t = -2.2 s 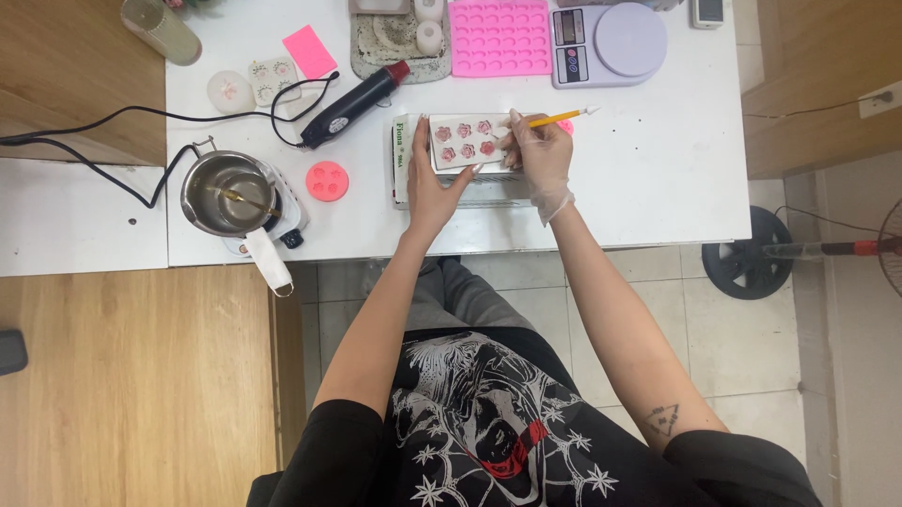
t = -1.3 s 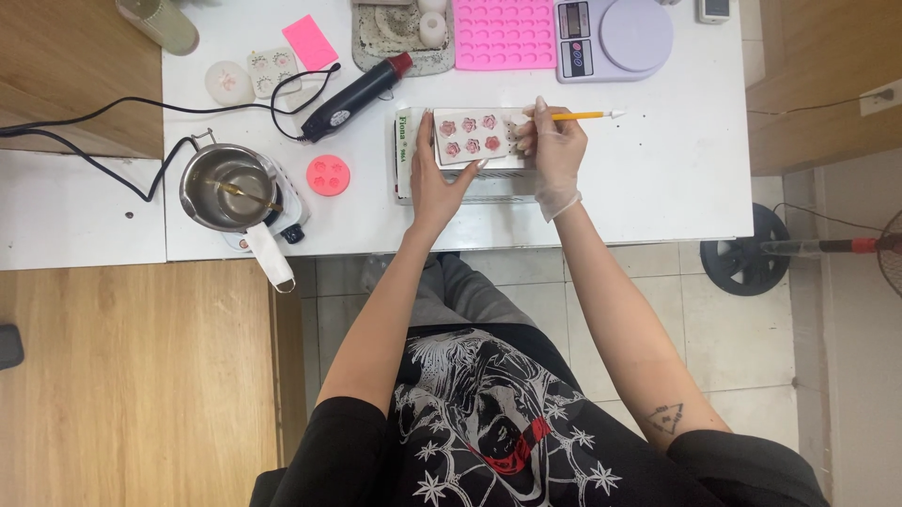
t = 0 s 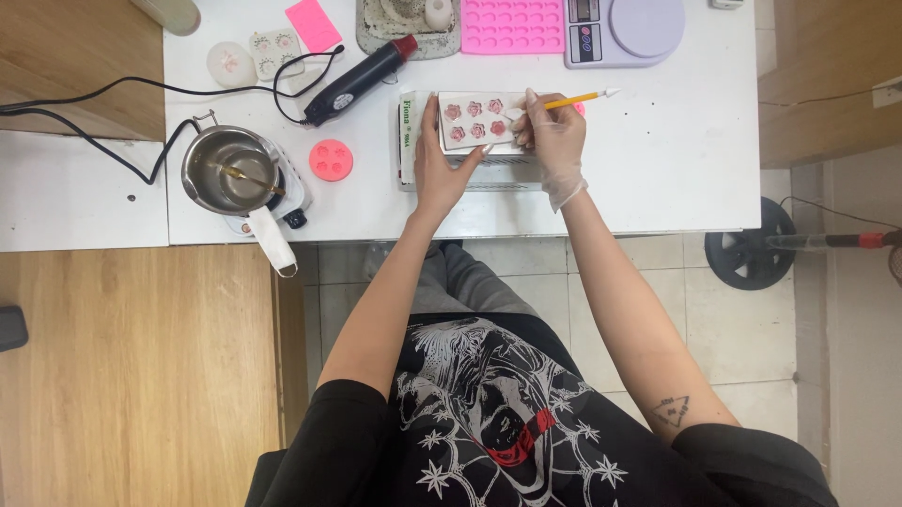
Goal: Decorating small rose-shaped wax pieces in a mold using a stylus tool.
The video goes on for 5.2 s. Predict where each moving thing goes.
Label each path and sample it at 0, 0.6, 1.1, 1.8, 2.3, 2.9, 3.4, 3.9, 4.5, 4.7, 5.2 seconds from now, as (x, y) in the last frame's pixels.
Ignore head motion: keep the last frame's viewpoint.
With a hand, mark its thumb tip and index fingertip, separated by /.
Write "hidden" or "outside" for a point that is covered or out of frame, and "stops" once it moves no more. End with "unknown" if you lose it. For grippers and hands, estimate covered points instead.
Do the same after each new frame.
yellow stylus tool with white tips: (561, 103) (560, 101) (569, 103) (560, 92) (558, 95) (560, 95) (560, 95) (550, 91) (551, 85) (543, 88) (541, 88)
right hand: (530, 94)/(523, 109) (525, 90)/(521, 106) (545, 87)/(533, 100) (532, 84)/(526, 102) (526, 91)/(524, 110) (531, 90)/(527, 109) (532, 92)/(530, 110) (514, 93)/(515, 111) (517, 89)/(516, 108) (508, 92)/(508, 110) (507, 95)/(509, 112)

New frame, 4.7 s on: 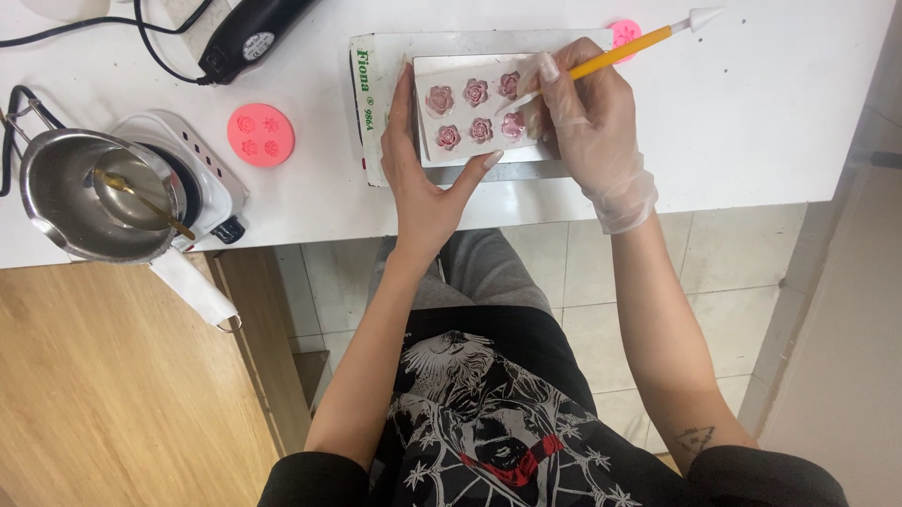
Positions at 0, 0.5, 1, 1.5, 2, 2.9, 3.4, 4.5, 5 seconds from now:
yellow stylus tool with white tips: (609, 59) (606, 58) (610, 58) (613, 59) (614, 61) (606, 63) (608, 61) (639, 107) (637, 129)
right hand: (547, 65)/(543, 85) (544, 68)/(543, 89) (548, 65)/(545, 83) (551, 66)/(549, 85) (554, 68)/(552, 89) (545, 73)/(543, 90) (542, 73)/(541, 97) (579, 95)/(574, 116) (596, 105)/(585, 122)

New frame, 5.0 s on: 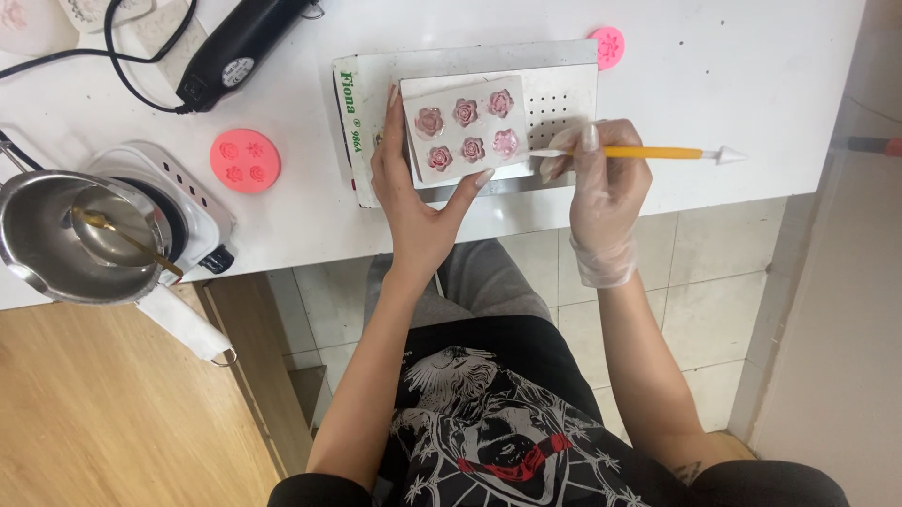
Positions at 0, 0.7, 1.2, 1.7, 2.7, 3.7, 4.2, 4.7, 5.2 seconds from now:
yellow stylus tool with white tips: (630, 152) (636, 152) (626, 138) (628, 122) (626, 119) (628, 116) (631, 119) (637, 149) (627, 141)
right hand: (589, 130)/(577, 145) (594, 130)/(585, 145) (574, 126)/(567, 144) (580, 101)/(567, 117) (577, 105)/(566, 121) (582, 100)/(570, 119) (581, 105)/(572, 124) (597, 120)/(586, 141) (581, 114)/(570, 133)

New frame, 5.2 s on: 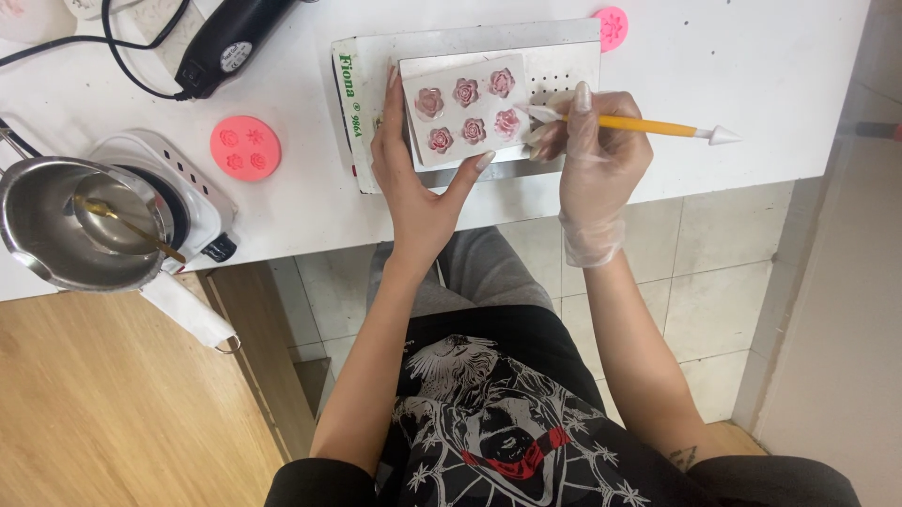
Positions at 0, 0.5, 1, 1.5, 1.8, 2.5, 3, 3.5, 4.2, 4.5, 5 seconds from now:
yellow stylus tool with white tips: (630, 124) (632, 120) (641, 112) (606, 121) (603, 126) (613, 122) (625, 98) (623, 85) (629, 71) (638, 75) (621, 74)
right hand: (583, 96)/(572, 116) (583, 94)/(569, 115) (611, 85)/(585, 106) (565, 96)/(562, 102) (555, 101)/(560, 107) (567, 98)/(571, 106) (578, 68)/(567, 98) (569, 56)/(564, 90) (588, 44)/(576, 82) (605, 39)/(585, 78) (580, 49)/(567, 82)

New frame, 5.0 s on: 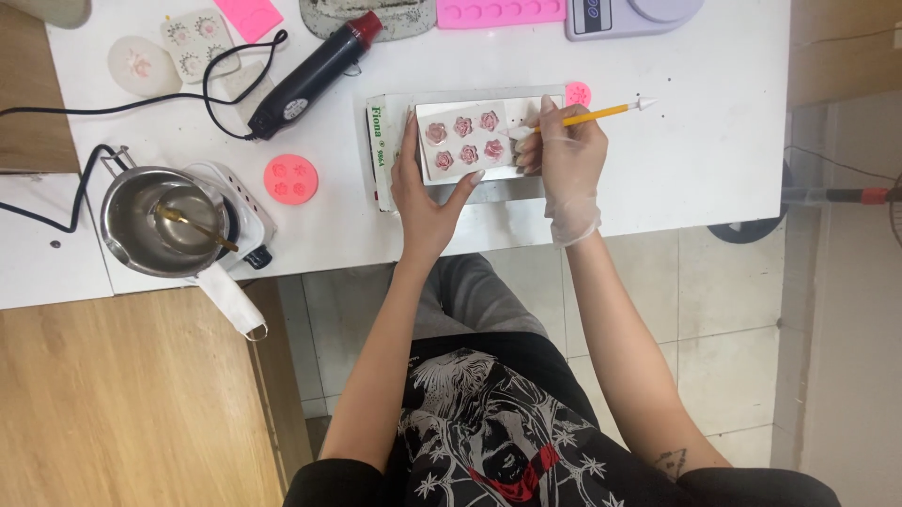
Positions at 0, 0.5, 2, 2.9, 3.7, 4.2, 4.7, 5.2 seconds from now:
yellow stylus tool with white tips: (581, 118) (587, 146) (576, 142) (579, 145) (581, 148) (578, 153) (575, 163) (573, 165)
right hand: (548, 101)/(542, 126) (564, 125)/(549, 132) (539, 134)/(536, 136) (542, 131)/(545, 138) (540, 136)/(544, 140) (541, 141)/(544, 147) (539, 145)/(545, 150) (538, 148)/(544, 153)

